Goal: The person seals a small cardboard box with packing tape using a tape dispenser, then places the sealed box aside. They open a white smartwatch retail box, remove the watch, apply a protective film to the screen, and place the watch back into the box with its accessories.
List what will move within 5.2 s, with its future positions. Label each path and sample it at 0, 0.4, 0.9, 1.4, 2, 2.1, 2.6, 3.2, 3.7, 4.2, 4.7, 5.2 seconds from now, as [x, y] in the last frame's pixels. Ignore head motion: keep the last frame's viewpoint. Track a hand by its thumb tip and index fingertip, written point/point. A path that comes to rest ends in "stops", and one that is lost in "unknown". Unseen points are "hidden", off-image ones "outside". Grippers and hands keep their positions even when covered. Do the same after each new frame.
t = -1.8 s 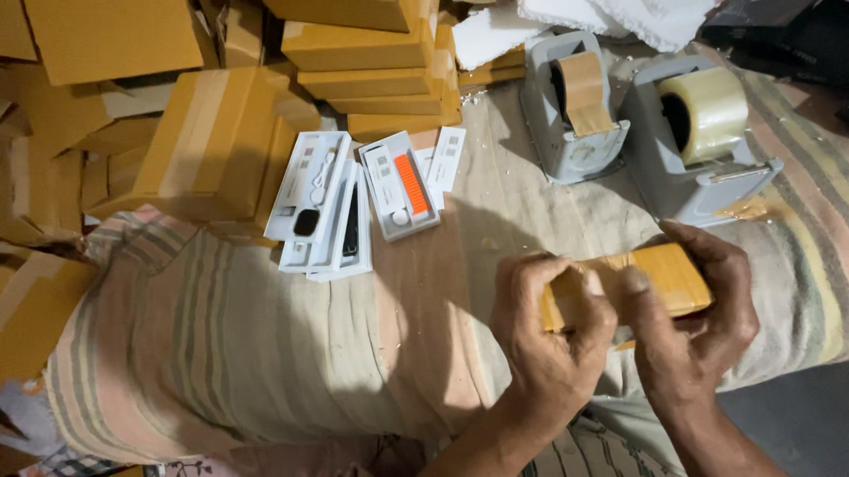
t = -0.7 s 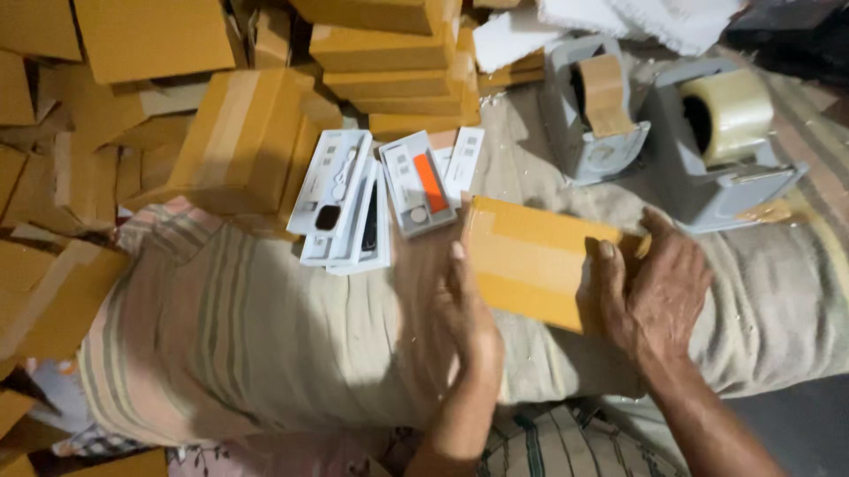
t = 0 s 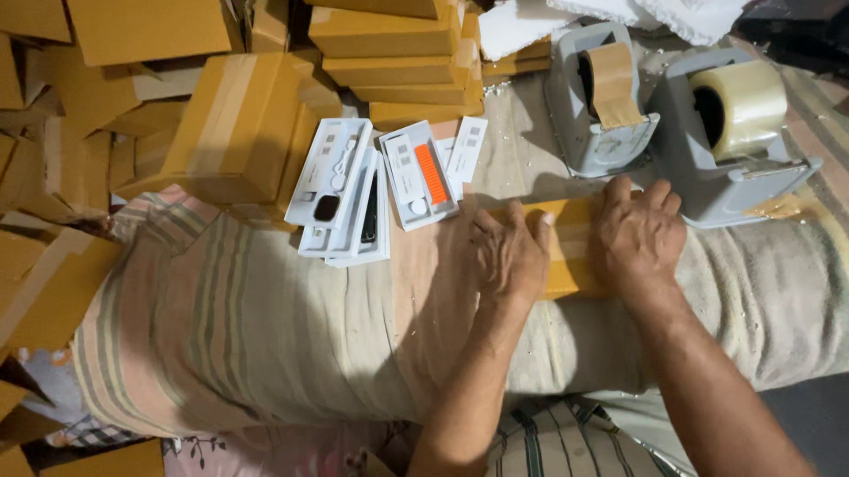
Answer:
small taped cardboard box: [570, 248] [564, 249] [559, 248] [556, 252] [572, 248] [566, 248] [567, 246] [567, 237] [565, 237] [552, 238] [559, 239] [560, 245]
left hand: [544, 217]/[512, 207] [525, 217]/[511, 202] [525, 221]/[513, 210] [513, 200]/[505, 202] [528, 203]/[510, 198] [557, 258]/[529, 200] [548, 314]/[530, 220] [554, 300]/[539, 207] [525, 231]/[476, 211] [425, 240]/[449, 211] [485, 177]/[501, 182] [527, 191]/[505, 205]
right hand: [599, 198]/[625, 204] [605, 206]/[621, 212] [592, 211]/[617, 207] [565, 204]/[582, 209] [600, 207]/[620, 203] [576, 237]/[602, 195] [574, 301]/[568, 203] [574, 271]/[556, 210] [614, 217]/[649, 199] [645, 275]/[638, 200] [492, 234]/[491, 194] [569, 212]/[575, 199]

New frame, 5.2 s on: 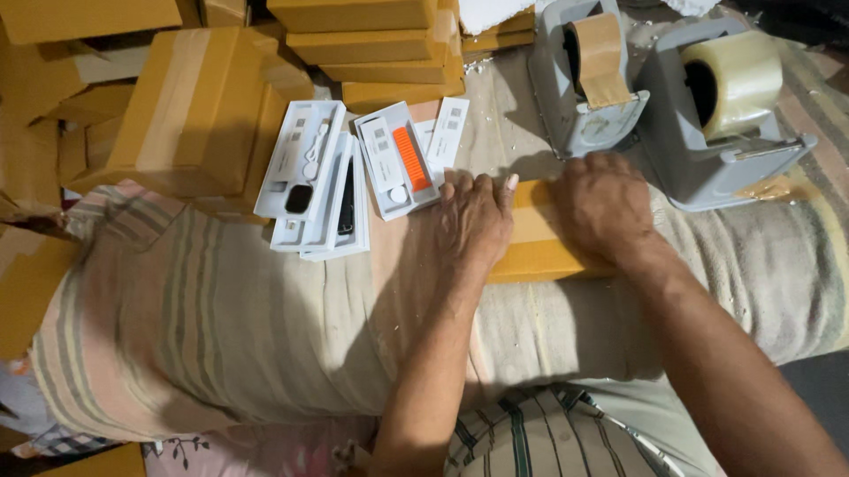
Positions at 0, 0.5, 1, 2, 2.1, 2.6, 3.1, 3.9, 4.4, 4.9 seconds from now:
small taped cardboard box: [547, 231] [545, 230] [549, 230] [558, 238] [558, 236] [568, 227] [560, 225] [554, 222] [561, 223] [553, 224]
left hand: [512, 175]/[489, 189] [498, 183]/[486, 191] [515, 175]/[501, 189] [529, 183]/[524, 194] [531, 177]/[520, 199] [554, 320]/[524, 196] [516, 292]/[493, 197] [518, 227]/[491, 199] [512, 176]/[509, 188] [510, 169]/[503, 192]
right hand: [555, 196]/[561, 182] [577, 169]/[582, 168] [526, 192]/[540, 187] [543, 192]/[568, 187] [559, 183]/[580, 186] [531, 288]/[541, 191] [576, 287]/[582, 172] [575, 225]/[587, 197] [527, 185]/[539, 186] [561, 169]/[573, 165]

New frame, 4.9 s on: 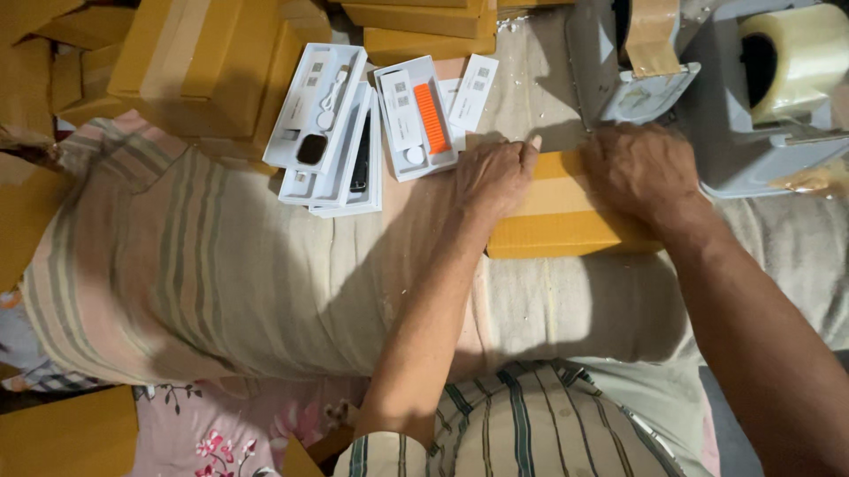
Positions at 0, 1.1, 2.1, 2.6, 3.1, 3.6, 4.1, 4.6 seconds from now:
left hand: [533, 140]/[522, 164] [508, 230]/[491, 166] [554, 181]/[511, 142] [550, 152]/[520, 148] [541, 149]/[519, 150] [545, 165]/[519, 159] [458, 203]/[510, 176] [463, 240]/[451, 174]
right hand: [588, 144]/[599, 142] [585, 241]/[634, 148] [580, 182]/[647, 136] [578, 168]/[645, 151] [578, 168]/[638, 155] [586, 169]/[661, 141] [671, 176]/[680, 135] [454, 216]/[474, 155]

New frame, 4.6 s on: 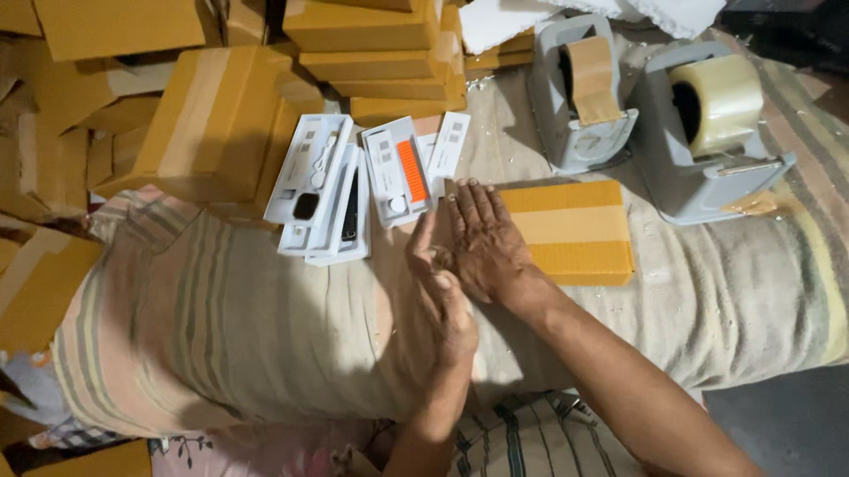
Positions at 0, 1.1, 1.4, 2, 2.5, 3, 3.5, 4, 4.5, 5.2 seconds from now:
small taped cardboard box: [554, 235] [518, 236] [245, 75] [179, 98] [155, 87] [160, 87] [158, 85] [162, 84] [154, 88] [154, 88]
left hand: [436, 279]/[428, 220] [527, 346]/[457, 237] [324, 177]/[169, 116] [243, 156]/[164, 90] [222, 143]/[132, 73] [209, 111]/[128, 72] [119, 84]/[69, 80] [97, 106]/[112, 125] [247, 190]/[211, 182] [436, 233]/[423, 222]
right hand: [441, 256]/[455, 199] [582, 296]/[550, 269] [519, 299]/[524, 248] [511, 306]/[519, 252] [509, 304]/[522, 252] [507, 304]/[522, 252] [512, 302]/[525, 250] stops

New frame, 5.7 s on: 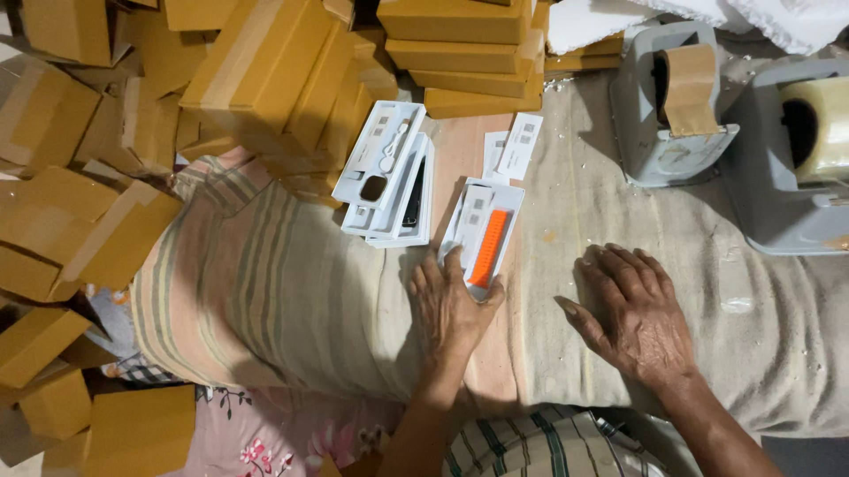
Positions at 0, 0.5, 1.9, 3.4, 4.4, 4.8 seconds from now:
white smartwatch box tray: [480, 238] [611, 259] [473, 199] [551, 239] [560, 233] [560, 233]
silver smartwatch body: hidden hidden [647, 228] [691, 230] [658, 203] [638, 205]
long orange watch strap: [488, 248] [604, 238] [598, 231] stops
white paper leaflet: [471, 223] hidden [611, 276] stops
left hand: [499, 285]/[453, 248] [571, 288]/[577, 273] [533, 240]/[494, 207] [554, 299]/[518, 257] [582, 88]/[597, 128] [593, 131]/[590, 174]
right hand: [569, 309]/[585, 260] [661, 330]/[692, 278] [656, 324]/[667, 292] [731, 208]/[677, 211] [769, 181]/[652, 186] [740, 177]/[631, 201]

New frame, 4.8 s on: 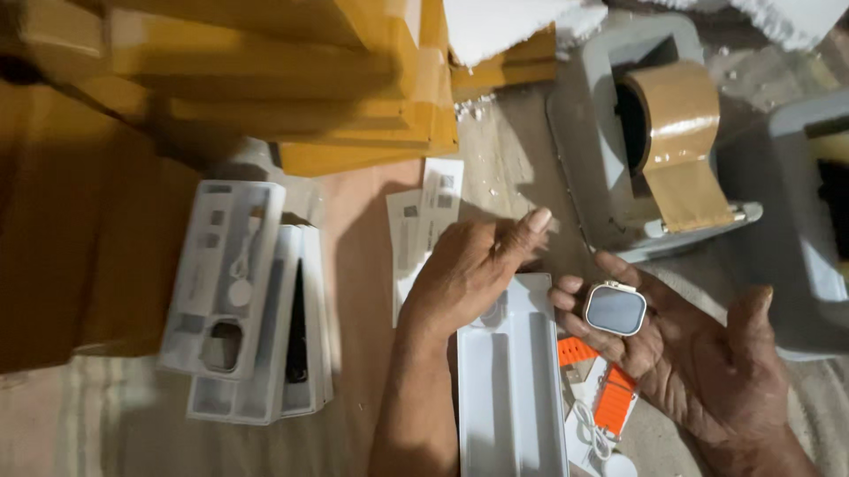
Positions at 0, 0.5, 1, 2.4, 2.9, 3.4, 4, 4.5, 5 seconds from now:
silver smartwatch body: [616, 309] [559, 292] [571, 300] [534, 275] [526, 293] [506, 313] [507, 304] [511, 303] [564, 319]
left hand: [541, 212]/[539, 241] [498, 277]/[493, 258] [489, 272]/[479, 268] [426, 203]/[559, 183] [422, 208]/[556, 205] [390, 229]/[550, 127] [395, 221]/[566, 136] [389, 232]/[526, 132] [430, 235]/[554, 153]
right hand: [766, 287]/[595, 271] [677, 240]/[559, 253] [569, 239]/[511, 275] [699, 258]/[551, 269] [695, 263]/[564, 272] [624, 265]/[569, 259] [625, 292]/[587, 269] [595, 339]/[586, 272] [571, 340]/[576, 292]

